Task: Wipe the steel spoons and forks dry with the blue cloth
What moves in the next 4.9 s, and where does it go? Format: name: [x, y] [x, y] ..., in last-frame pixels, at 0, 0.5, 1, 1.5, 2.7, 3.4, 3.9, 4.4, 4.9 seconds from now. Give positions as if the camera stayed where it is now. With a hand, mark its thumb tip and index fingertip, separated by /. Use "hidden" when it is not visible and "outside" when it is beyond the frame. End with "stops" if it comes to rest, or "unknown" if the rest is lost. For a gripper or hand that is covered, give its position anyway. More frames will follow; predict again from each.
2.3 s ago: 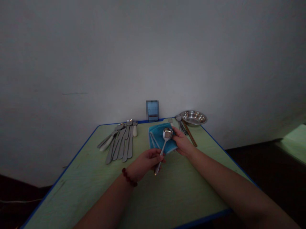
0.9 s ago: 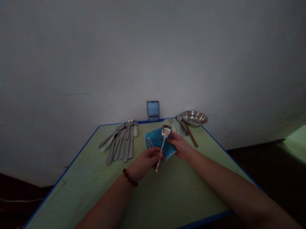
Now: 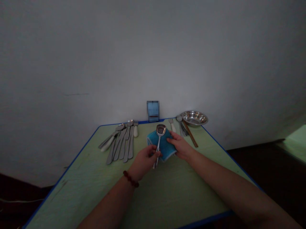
blue cloth: [163, 144] [164, 142] [165, 140] [166, 139] [166, 138] [164, 140] [163, 141] stops
right hand: [166, 140]/[164, 131] [167, 139]/[166, 130] [168, 136]/[168, 128] [170, 135]/[170, 126] [171, 135]/[170, 126] [169, 136]/[168, 128] [167, 138]/[165, 131] [166, 139]/[164, 133] [165, 141]/[164, 132]

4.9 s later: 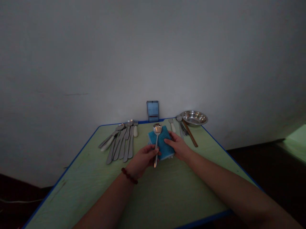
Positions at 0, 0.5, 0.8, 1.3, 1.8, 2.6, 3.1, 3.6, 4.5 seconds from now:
blue cloth: [162, 142] [162, 142] [162, 141] [163, 141] [164, 141] [162, 133] [166, 131] [164, 133] [160, 136]
left hand: [161, 149]/[159, 150] [160, 149]/[160, 147] [160, 149]/[160, 148] [160, 148]/[160, 148] [163, 151]/[162, 150] [164, 152]/[163, 151] [165, 156]/[165, 151] [164, 153]/[165, 149] [161, 151]/[161, 145]
right hand: [165, 140]/[164, 132] [164, 140]/[165, 132] [164, 140]/[165, 131] [165, 138]/[165, 130] [166, 141]/[163, 132] [165, 144]/[157, 136] [167, 142]/[159, 134] [165, 143]/[158, 138] [162, 147]/[155, 141]

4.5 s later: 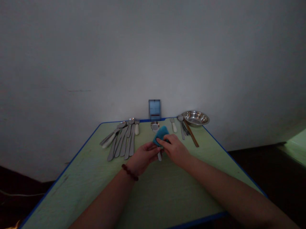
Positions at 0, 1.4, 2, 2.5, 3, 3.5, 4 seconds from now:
steel spoon: [157, 141] [157, 140] [154, 138] [156, 140] [152, 139] [150, 141] [148, 141]
blue cloth: [161, 135] [161, 135] [160, 136] [161, 134] [159, 137] [157, 140] [156, 141]
left hand: [162, 149]/[163, 144] [162, 150]/[163, 140] [155, 141]/[160, 140] [159, 145]/[161, 141] [153, 141]/[157, 141] [152, 141]/[155, 140] [151, 141]/[151, 140]
right hand: [163, 146]/[157, 140] [163, 146]/[157, 140] [163, 147]/[156, 142] [163, 145]/[156, 140] [161, 149]/[154, 144] [159, 152]/[152, 148] [159, 154]/[151, 150]

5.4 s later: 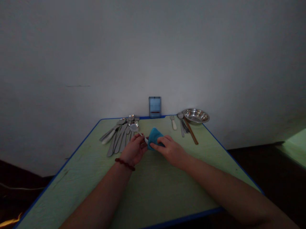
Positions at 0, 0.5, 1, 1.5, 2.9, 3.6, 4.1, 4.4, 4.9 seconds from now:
steel spoon: [142, 135] [137, 134] [140, 135] [141, 137] [157, 142] stops
blue cloth: [154, 137] [156, 135] [159, 134] [159, 133] [161, 132] stops
left hand: [145, 137]/[143, 136] [142, 136]/[140, 134] [143, 136]/[142, 131] [143, 135]/[144, 130] [159, 146]/[162, 138] [161, 147]/[163, 140] stops
right hand: [158, 150]/[150, 145] [160, 147]/[153, 143] [162, 143]/[156, 140] [163, 143]/[156, 139] [163, 142]/[157, 136] [164, 141]/[158, 135] [162, 143]/[157, 137] [164, 141]/[158, 135] [164, 141]/[158, 135]

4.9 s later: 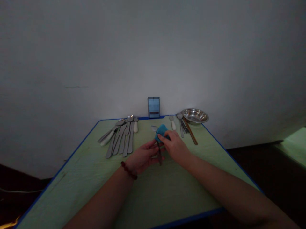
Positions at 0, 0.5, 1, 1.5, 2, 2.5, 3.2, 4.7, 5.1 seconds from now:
steel spoon: [158, 145] [155, 144] [149, 139] [153, 145] [147, 140] [142, 138] [145, 139] stops
blue cloth: [162, 132] [159, 134] [156, 138] [157, 137] [154, 139] [154, 139] [154, 139] [161, 143] [161, 142]
left hand: [161, 149]/[163, 140] [155, 144]/[159, 137] [150, 139]/[154, 135] [152, 142]/[156, 140] [149, 140]/[153, 137] [143, 138]/[144, 136] [146, 140]/[147, 135] [143, 136]/[145, 131] [146, 138]/[148, 133]
right hand: [163, 142]/[157, 136] [161, 146]/[154, 140] [158, 149]/[152, 144] [159, 149]/[153, 144] [156, 151]/[150, 147] [156, 152]/[150, 148] [157, 151]/[150, 147] [167, 141]/[162, 137] [165, 139]/[166, 134]

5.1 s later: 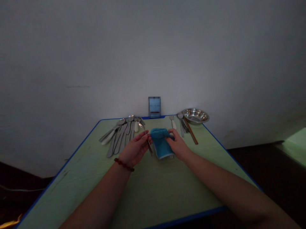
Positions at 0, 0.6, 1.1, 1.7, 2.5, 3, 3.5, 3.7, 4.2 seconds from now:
steel spoon: [146, 137] [153, 140] [157, 143] [159, 145] [159, 147] [160, 150] [160, 152] [161, 151] [163, 150]
blue cloth: [162, 142] [164, 138] [164, 136] [164, 136] [162, 135] [164, 137] [165, 138] [166, 136] [169, 132]
left hand: [147, 137]/[148, 132] [156, 140]/[156, 138] [160, 144]/[160, 142] [163, 147]/[162, 146] [164, 149]/[161, 148] [163, 155]/[163, 153] [165, 155]/[165, 154] stops
right hand: [166, 138]/[166, 134] [167, 133]/[169, 130] [171, 130]/[168, 127] [169, 132]/[164, 130] [164, 137]/[162, 129] [162, 138]/[164, 131] [164, 137]/[165, 130] [165, 136]/[166, 128] [168, 131]/[169, 125]

